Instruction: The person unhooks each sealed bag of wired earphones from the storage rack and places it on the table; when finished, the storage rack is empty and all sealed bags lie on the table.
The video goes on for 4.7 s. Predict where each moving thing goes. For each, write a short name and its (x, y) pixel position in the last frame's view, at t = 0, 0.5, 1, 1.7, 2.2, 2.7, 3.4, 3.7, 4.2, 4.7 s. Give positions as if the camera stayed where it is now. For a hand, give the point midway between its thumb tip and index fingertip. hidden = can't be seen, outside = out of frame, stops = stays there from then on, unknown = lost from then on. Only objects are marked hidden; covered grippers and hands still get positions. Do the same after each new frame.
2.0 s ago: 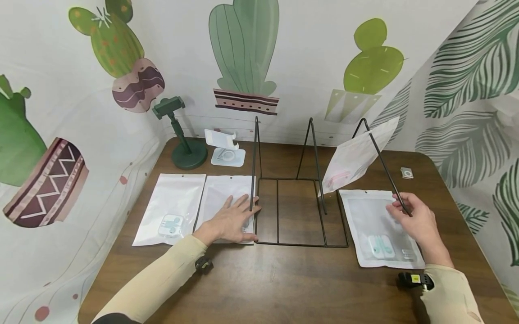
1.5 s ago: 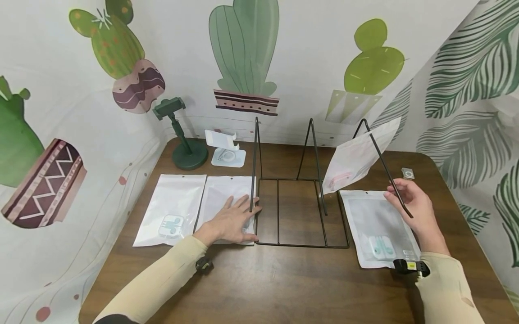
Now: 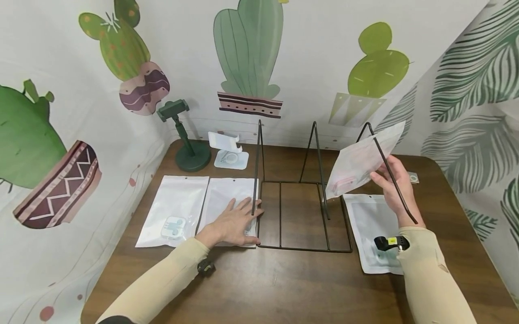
white sealed bag with pink earphones: (362, 161) (361, 163) (365, 163) (368, 167) (371, 172) (372, 177) (375, 178) (376, 180) (378, 184) (379, 186)
right hand: (378, 164) (374, 170) (377, 175) (380, 178) (382, 182) (383, 185) (386, 187) (387, 189) (389, 194) (388, 197)

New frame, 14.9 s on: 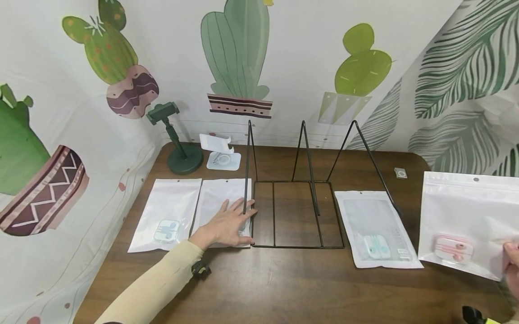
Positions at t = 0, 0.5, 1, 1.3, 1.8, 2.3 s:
white sealed bag with pink earphones: (469, 224) (462, 223) (454, 222) (450, 223) (444, 227) (438, 228)
right hand: (508, 242) (503, 233) (494, 226) (490, 228) (483, 230) (473, 230)

